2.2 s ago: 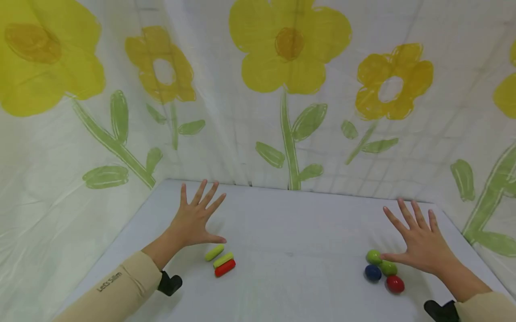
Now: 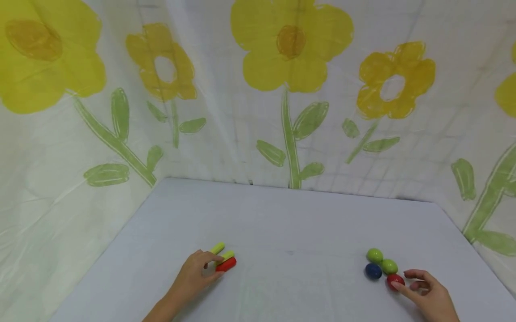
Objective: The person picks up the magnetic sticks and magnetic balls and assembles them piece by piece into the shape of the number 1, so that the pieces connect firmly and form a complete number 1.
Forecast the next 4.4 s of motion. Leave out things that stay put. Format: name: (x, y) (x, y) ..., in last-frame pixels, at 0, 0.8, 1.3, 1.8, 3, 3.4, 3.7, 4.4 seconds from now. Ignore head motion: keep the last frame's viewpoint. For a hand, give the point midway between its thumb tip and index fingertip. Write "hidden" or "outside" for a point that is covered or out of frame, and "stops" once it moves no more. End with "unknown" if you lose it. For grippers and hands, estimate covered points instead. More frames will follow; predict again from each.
red magnetic stick: (227, 266) (227, 265) (228, 265) (229, 265) (280, 246) (292, 253) (291, 256) (292, 260)
left hand: (219, 268) (222, 265) (223, 267) (226, 269) (277, 250) (289, 255) (289, 259) (289, 262)

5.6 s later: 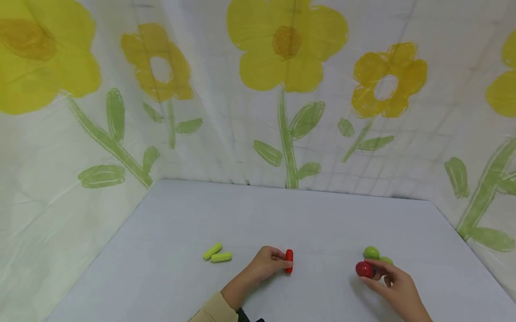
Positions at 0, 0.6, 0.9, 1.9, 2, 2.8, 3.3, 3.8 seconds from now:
red magnetic ball: (364, 270) (331, 253) (312, 245) (291, 243) stops
right hand: (360, 270) (327, 253) (308, 245) (288, 243) stops

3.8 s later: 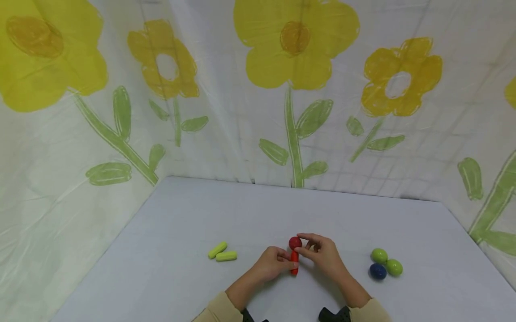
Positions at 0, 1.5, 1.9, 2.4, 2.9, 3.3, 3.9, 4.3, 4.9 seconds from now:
blue magnetic ball: (377, 271) (377, 271) (377, 271) (378, 272) (375, 274) (370, 275) (350, 277) (336, 278) (306, 279)
right hand: (294, 243) (369, 265) (376, 268) (376, 273) (373, 276) (368, 277) (346, 278) (331, 278) (302, 279)

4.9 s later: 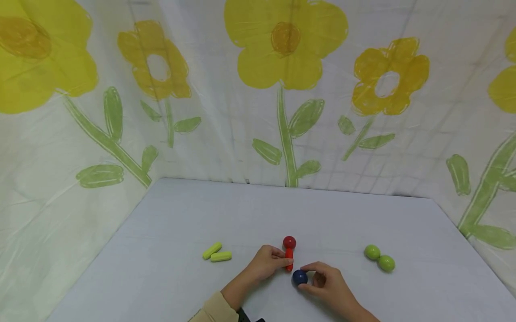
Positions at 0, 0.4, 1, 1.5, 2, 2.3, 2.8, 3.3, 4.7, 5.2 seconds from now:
blue magnetic ball: (300, 277) (288, 277) (289, 276) stops
yellow-green magnetic stick: (221, 256) (221, 256) (221, 256) (221, 256) (221, 256) (221, 256) (221, 256) (221, 256) (231, 260) (234, 262)
left hand: (287, 261) (287, 262) (287, 261) (287, 260) (285, 259) (268, 249) (234, 254) (218, 256) (230, 263) (232, 264)
right hand: (296, 278) (286, 279) (286, 279) (287, 279) (288, 279) (287, 277) stops

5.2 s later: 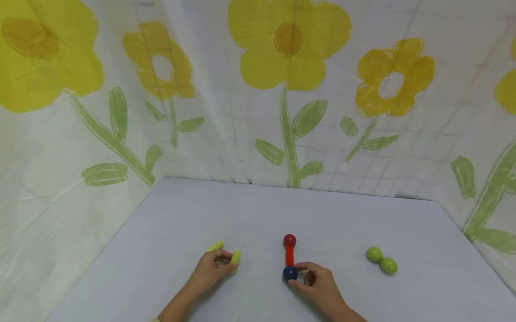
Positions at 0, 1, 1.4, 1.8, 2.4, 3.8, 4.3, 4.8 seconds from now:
red magnetic stick: (289, 257) (290, 249) stops
blue magnetic ball: (290, 274) (291, 265) (291, 263) stops
yellow-green magnetic stick: (235, 261) (254, 275) (263, 276) (274, 278) (281, 278) (289, 281) stops
left hand: (233, 263) (253, 276) (262, 278) (272, 280) (279, 280) (287, 283) stops
right hand: (287, 275) (288, 267) (289, 264) stops

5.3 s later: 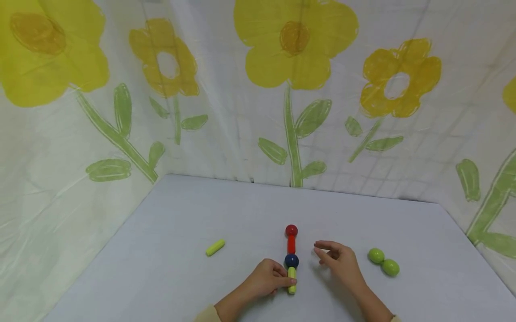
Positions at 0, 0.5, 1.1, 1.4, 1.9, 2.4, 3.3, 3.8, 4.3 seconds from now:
right hand: (311, 247) (340, 247) (371, 243) (386, 246) (390, 259) (389, 265) (389, 266) (390, 266) (389, 273)

